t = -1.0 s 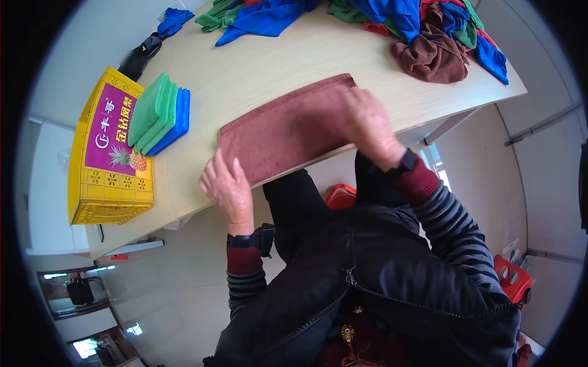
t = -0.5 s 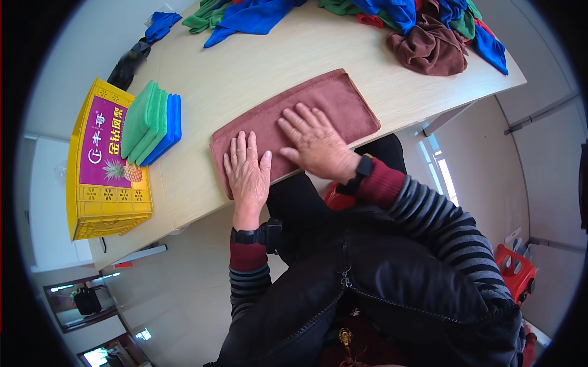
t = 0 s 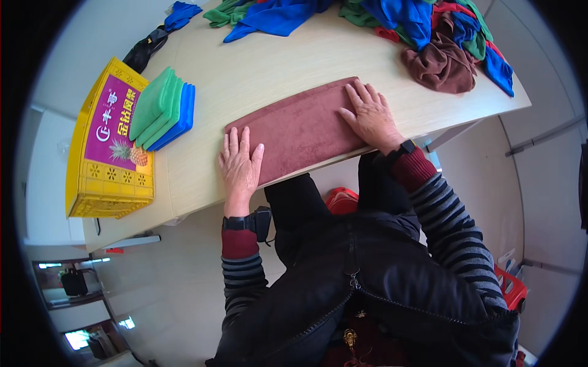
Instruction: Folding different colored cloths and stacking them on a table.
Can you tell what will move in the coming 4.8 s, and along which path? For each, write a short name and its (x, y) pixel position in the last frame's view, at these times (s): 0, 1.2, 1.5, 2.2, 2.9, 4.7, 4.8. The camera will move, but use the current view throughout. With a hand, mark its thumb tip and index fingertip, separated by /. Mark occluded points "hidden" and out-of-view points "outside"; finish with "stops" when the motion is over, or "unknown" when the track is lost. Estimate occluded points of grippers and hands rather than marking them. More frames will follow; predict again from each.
left hand: (261, 145)/(244, 128) (400, 298)/(419, 317) (357, 349)/outside (486, 180)/(480, 129) (421, 237)/(368, 182) unknown
right hand: (342, 109)/(351, 85) (326, 133)/(322, 114) (346, 124)/(345, 110) (350, 125)/(349, 110) unknown

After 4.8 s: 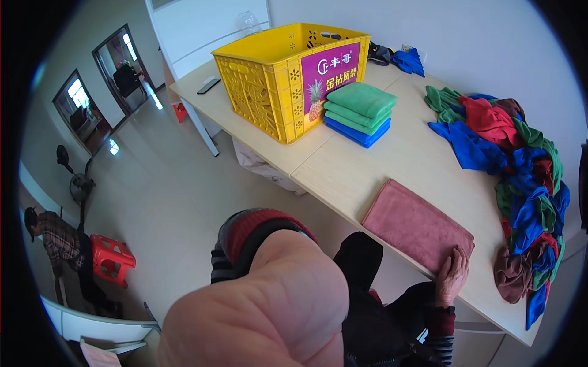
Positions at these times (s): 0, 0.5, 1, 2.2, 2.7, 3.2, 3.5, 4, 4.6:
folded reddish-brown cloth: (418, 228) (418, 228) (418, 228) (418, 228) (418, 228) (418, 228) (418, 228) (425, 223) (430, 225)
left hand: (475, 195)/(436, 184) (406, 268)/(388, 257) (365, 254)/(353, 255) unknown

